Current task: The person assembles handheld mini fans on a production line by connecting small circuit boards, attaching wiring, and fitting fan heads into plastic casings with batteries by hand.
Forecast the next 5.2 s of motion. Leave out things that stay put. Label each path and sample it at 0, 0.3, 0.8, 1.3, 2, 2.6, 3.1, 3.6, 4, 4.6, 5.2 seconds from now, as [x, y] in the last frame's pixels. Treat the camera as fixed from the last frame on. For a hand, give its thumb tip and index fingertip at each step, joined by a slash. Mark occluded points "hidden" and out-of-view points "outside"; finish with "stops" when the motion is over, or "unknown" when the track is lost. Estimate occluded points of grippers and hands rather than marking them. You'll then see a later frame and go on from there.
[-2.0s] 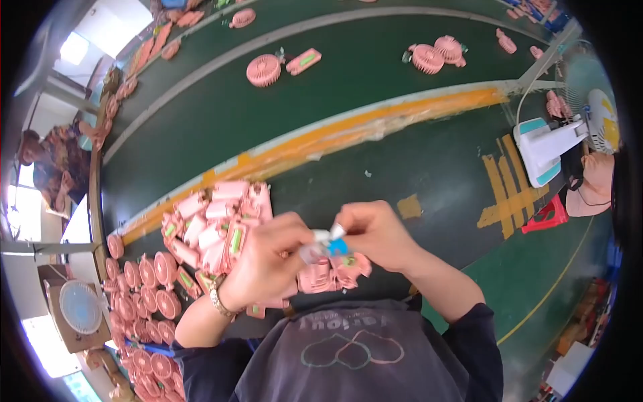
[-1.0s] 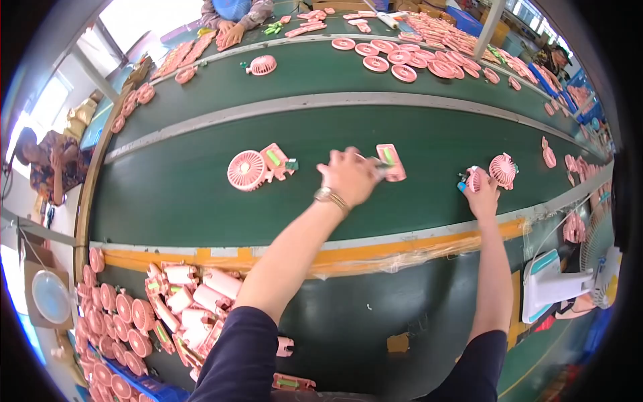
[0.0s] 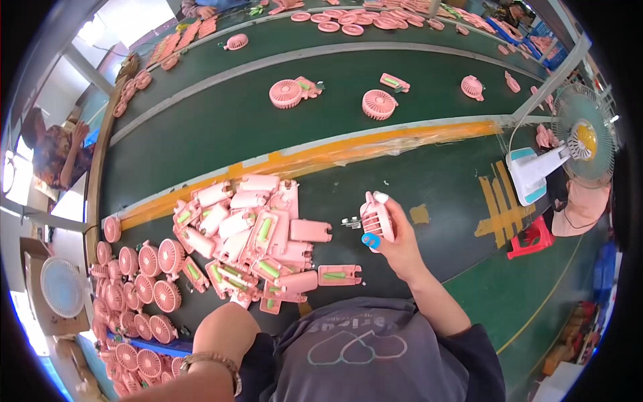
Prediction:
pink fan head with circuit board: [377, 221] [362, 253] [291, 253] [294, 256] [384, 242] [376, 263] [415, 271] [391, 237] [367, 263] [316, 96] [316, 96]
pink casing with green battery: [340, 274] [340, 274] [340, 274] [337, 274] [396, 275] [393, 281] [452, 234] [438, 221] [406, 230] [374, 107] [374, 107]
pink casing with green battery: [310, 230] [310, 230] [310, 230] [310, 230] [310, 230] [310, 230] [310, 230] [310, 230] [310, 230] [309, 231] [369, 236]
right hand: [365, 239]/[378, 197] [355, 276]/[366, 222] [372, 257]/[371, 228] [359, 288]/[349, 287] [391, 267]/[386, 258] [379, 263]/[370, 261] [413, 264]/[421, 256] [404, 261]/[407, 255] [378, 258]/[382, 255] [326, 254]/[323, 220] [387, 239]/[391, 217]

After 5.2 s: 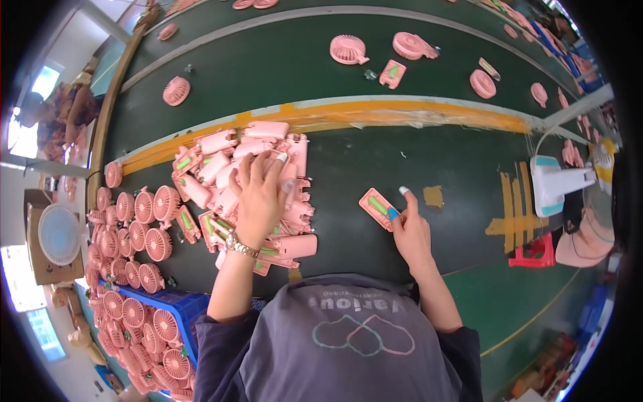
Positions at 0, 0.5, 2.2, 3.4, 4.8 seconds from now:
pink fan head with circuit board: [177, 91] [177, 91] [189, 59] [401, 287] [425, 241]
pink casing with green battery: [379, 208] [385, 209] [409, 206] [443, 206] [453, 241]
left hand: [289, 184]/[280, 160] [331, 212]/[337, 187] [247, 76]/[243, 68] [390, 227]/[393, 211] [390, 257]/[393, 244]
right hand: [397, 215]/[406, 192] [397, 230]/[403, 207] [428, 205]/[424, 200] [415, 233]/[423, 227] [415, 254]/[429, 252]

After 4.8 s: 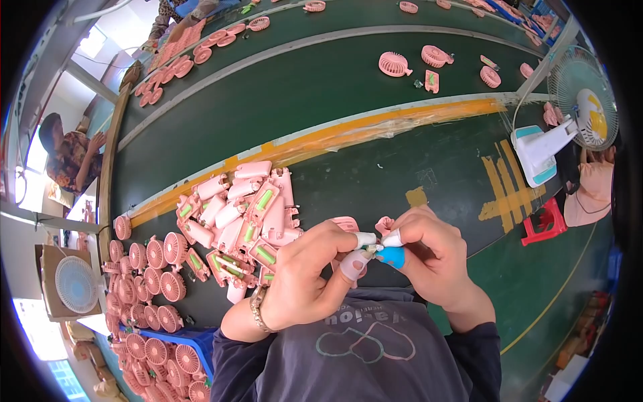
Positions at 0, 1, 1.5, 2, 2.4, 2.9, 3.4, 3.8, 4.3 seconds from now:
pink fan head with circuit board: [344, 229] hidden hidden [315, 205] [316, 214] [317, 223] [280, 86] [270, 97] [270, 97]
pink casing with green battery: [387, 227] [361, 223] [361, 210] [347, 204] [346, 213] [364, 240] [318, 123] [291, 65] [291, 65]
left hand: [359, 257]/[358, 245] [332, 259]/[332, 247] [328, 247]/[332, 235] [321, 240]/[325, 226] [321, 241]/[319, 234] [315, 223]/[323, 212] [290, 106]/[289, 98] [358, 226]/[355, 183] [324, 261]/[326, 239]
right hand: [385, 251]/[395, 246] [367, 246]/[375, 243] [366, 234]/[367, 230] [349, 239]/[359, 225] [354, 237]/[358, 230] [339, 220]/[351, 220] [364, 179]/[356, 167] [361, 210]/[352, 198] [351, 284]/[330, 249]

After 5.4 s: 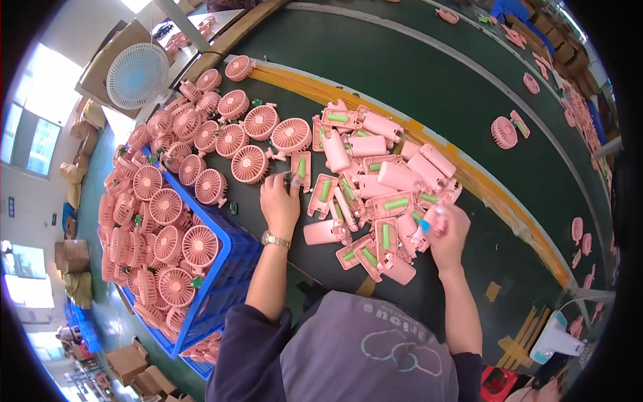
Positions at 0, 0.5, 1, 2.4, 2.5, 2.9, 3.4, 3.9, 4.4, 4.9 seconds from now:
pink fan head with circuit board: [291, 136] [300, 137] [393, 166] [461, 267] [464, 267] [471, 277] [475, 316] [476, 315] [487, 302] [494, 297]
pink casing with green battery: [300, 169] [315, 163] [388, 189] [431, 308] [428, 309] [452, 317] [470, 332] [475, 328] [479, 331] [486, 333]
pink casing with green battery: [434, 221] [471, 277] [467, 277] [479, 282] stops
left hand: [295, 178]/[282, 173] [291, 156]/[296, 155] [358, 160]/[373, 149] [425, 271]/[430, 260] [431, 267]/[436, 258] [446, 292]/[453, 279] [452, 306]/[463, 297] [447, 302]/[459, 298] [441, 306]/[458, 304] [443, 308]/[458, 306]
right hand: [431, 227]/[443, 211] [464, 276]/[481, 262] [462, 278]/[475, 266] [420, 312]/[434, 303] [425, 311]/[435, 302] [450, 313]/[451, 308] [462, 319]/[466, 313] [462, 313]/[463, 308] [461, 314]/[459, 310] [459, 317]/[460, 311]

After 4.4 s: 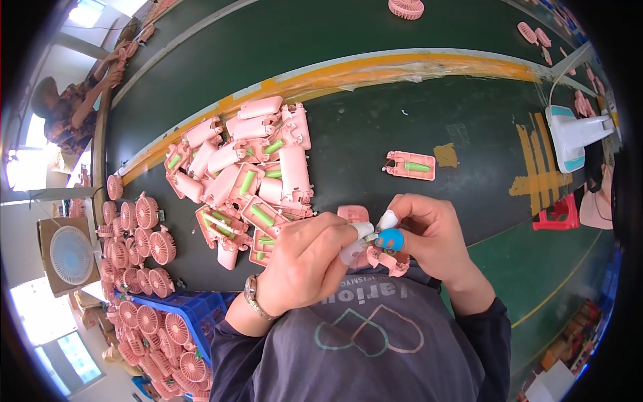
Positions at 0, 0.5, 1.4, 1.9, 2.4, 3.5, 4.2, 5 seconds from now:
pink fan head with circuit board: [353, 220] [346, 214] [347, 234] [356, 230] hidden [365, 3] stops
pink casing with green battery: [389, 259] [387, 272] [393, 291] [405, 290] [409, 271] [393, 15] stops
pink casing with green battery: [410, 166] [410, 166] [410, 166] [410, 166] [410, 166] [420, 168] [436, 170] [398, 235]
pink fan head with circuit board: [162, 247] [162, 247] [162, 247] [162, 247] [162, 247] [166, 244] [173, 189] [339, 192]
left hand: [344, 246]/[355, 233] [339, 251]/[347, 241] [344, 275]/[347, 268] [334, 274]/[337, 267] [310, 241]/[309, 229] [153, 213]/[148, 214] [143, 205]/[142, 195] [335, 230]/[331, 213]
right hand: [382, 236]/[379, 231] [374, 245]/[373, 234] [373, 274]/[375, 264] [363, 281]/[365, 268] [336, 232]/[337, 218] [415, 171]/[406, 162] [431, 150]/[423, 143] [374, 216]/[377, 208]

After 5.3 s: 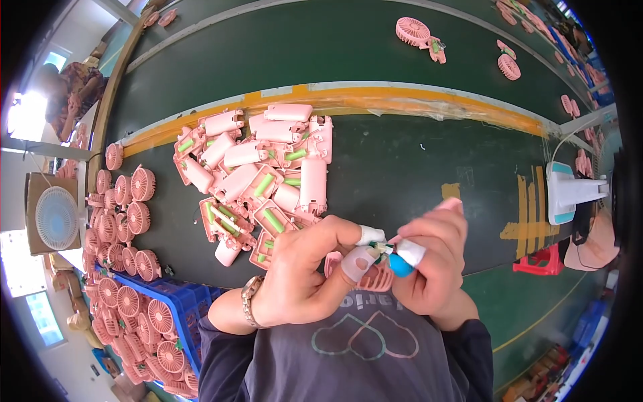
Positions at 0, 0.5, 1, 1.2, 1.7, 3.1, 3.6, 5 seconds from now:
pink casing with green battery: [442, 216] [398, 279] [387, 61] [401, 37] [401, 37] [401, 37] [401, 37] hidden
pink fan head with circuit board: [368, 274] [378, 132] [375, 55] [373, 37] stops
pink fan head with circuit board: [142, 184] [142, 184] [142, 184] [142, 184] [170, 198] [349, 181] [390, 195] hidden
pink casing with green battery: hidden hidden hidden [333, 137] [389, 159] [446, 199] [446, 201] [391, 259]
pink casing with green battery: hidden hidden hidden hidden [372, 176] [404, 190] stops
left hand: [361, 257]/[360, 244] [347, 256]/[341, 253] [327, 51]/[323, 41] [303, 80]/[310, 74] [190, 193]/[170, 184] [376, 198]/[383, 191] [378, 203]/[370, 185] [355, 245]/[362, 238]
right hand: [392, 251]/[400, 246] [377, 250]/[383, 247] [362, 120]/[367, 110] [331, 143]/[339, 118] [400, 155]/[395, 139] [443, 214]/[446, 200] [441, 208]/[445, 197] [386, 241]/[391, 240]

